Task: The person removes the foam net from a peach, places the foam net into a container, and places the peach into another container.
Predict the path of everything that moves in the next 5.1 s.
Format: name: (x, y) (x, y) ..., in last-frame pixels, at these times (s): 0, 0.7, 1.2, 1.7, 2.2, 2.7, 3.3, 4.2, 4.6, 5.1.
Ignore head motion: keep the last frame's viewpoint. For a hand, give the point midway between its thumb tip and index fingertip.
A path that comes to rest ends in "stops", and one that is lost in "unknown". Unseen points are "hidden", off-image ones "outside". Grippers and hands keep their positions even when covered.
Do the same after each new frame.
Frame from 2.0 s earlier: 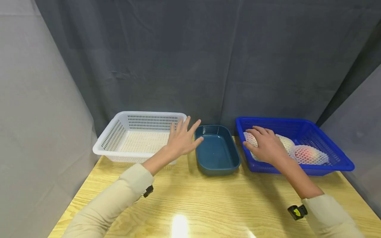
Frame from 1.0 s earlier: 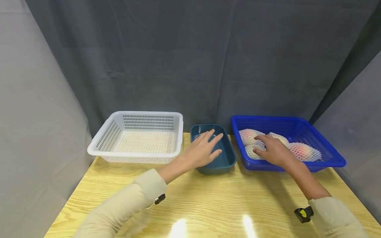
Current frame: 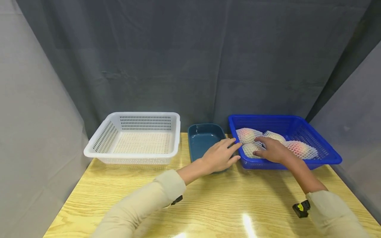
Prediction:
pale yellow peach: (252, 150) (252, 150) (253, 149) (251, 148) (251, 148) (252, 146) (257, 142) (259, 140) (256, 140) (246, 143)
white foam net: (251, 151) (251, 151) (253, 148) (252, 148) (251, 148) (252, 146) (257, 143) (259, 141) (256, 141) (246, 144)
left hand: (245, 149) (254, 153) (256, 156) (256, 157) (256, 158) (256, 158) (256, 158) (254, 156) (244, 153) (231, 153)
right hand: (257, 145) (257, 147) (255, 147) (254, 147) (249, 148) (252, 146) (259, 139) (262, 137) (258, 137) (249, 140)

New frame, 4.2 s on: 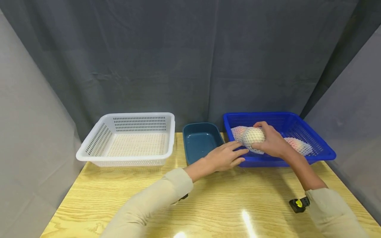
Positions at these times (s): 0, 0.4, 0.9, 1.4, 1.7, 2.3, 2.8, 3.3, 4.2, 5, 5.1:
pale yellow peach: (254, 138) (250, 139) (241, 142) (232, 150) (227, 158) (218, 171) (215, 183) (211, 189) stops
white foam net: (254, 139) (250, 140) (241, 143) (232, 151) (226, 158) (218, 172) (215, 183) (211, 189) stops
left hand: (250, 154) (239, 152) (226, 152) (215, 153) (210, 158) (206, 169) (205, 176) (203, 182) (201, 180) (196, 180) (194, 180)
right hand: (257, 135) (253, 135) (244, 139) (237, 148) (232, 156) (224, 168) (220, 179) (216, 186) (214, 182) (221, 177) (223, 177)

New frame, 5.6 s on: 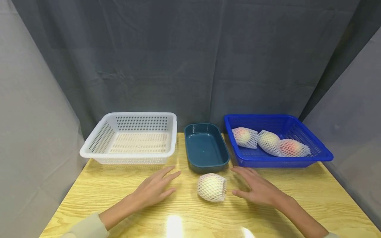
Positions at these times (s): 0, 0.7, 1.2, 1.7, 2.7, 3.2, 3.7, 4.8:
pale yellow peach: (211, 187) (211, 187) (211, 187) (210, 187) (212, 182) (214, 173) (212, 171) (202, 164)
white foam net: (212, 187) (212, 187) (212, 187) (211, 187) (213, 182) (214, 174) (212, 172) (211, 165)
left hand: (184, 179) (186, 181) (191, 182) (195, 183) (196, 172) (197, 169) (205, 171) (205, 165)
right hand: (236, 177) (235, 179) (229, 182) (217, 183) (218, 179) (219, 170) (217, 168) (216, 163)

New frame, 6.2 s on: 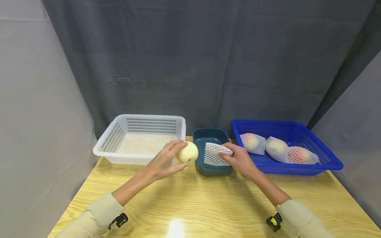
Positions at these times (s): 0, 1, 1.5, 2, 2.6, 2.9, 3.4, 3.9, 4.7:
pale yellow peach: (188, 153) (176, 148) (171, 145) (169, 143) (165, 140) (164, 139) (165, 138) (168, 142) (168, 147)
white foam net: (217, 154) (207, 153) (206, 157) (207, 159) (208, 159) (214, 157) stops
left hand: (193, 154) (182, 149) (178, 147) (176, 144) (172, 140) (172, 138) (173, 137) (176, 142) (177, 146)
right hand: (223, 152) (219, 152) (217, 156) (215, 159) (211, 153) (204, 150) (193, 152) (185, 154) (179, 155)

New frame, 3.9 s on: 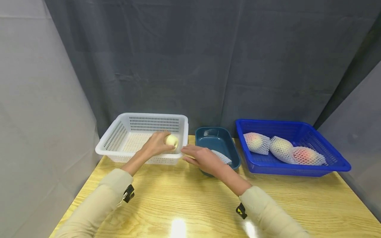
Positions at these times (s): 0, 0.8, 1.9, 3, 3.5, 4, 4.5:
pale yellow peach: (171, 141) (170, 146) (170, 147) (169, 149) stops
left hand: (179, 141) (179, 145) (178, 147) (176, 145) (183, 135) (200, 136) (214, 144)
right hand: (188, 154) (182, 154) (181, 154) (181, 154) (191, 147) (206, 141) (220, 138)

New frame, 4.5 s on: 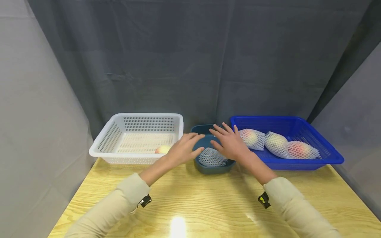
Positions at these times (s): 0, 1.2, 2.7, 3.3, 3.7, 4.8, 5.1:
left hand: (209, 142) (240, 151) (261, 159) stops
right hand: (215, 136) (241, 133) (253, 131) (254, 135) (257, 135) (252, 138) (252, 140)

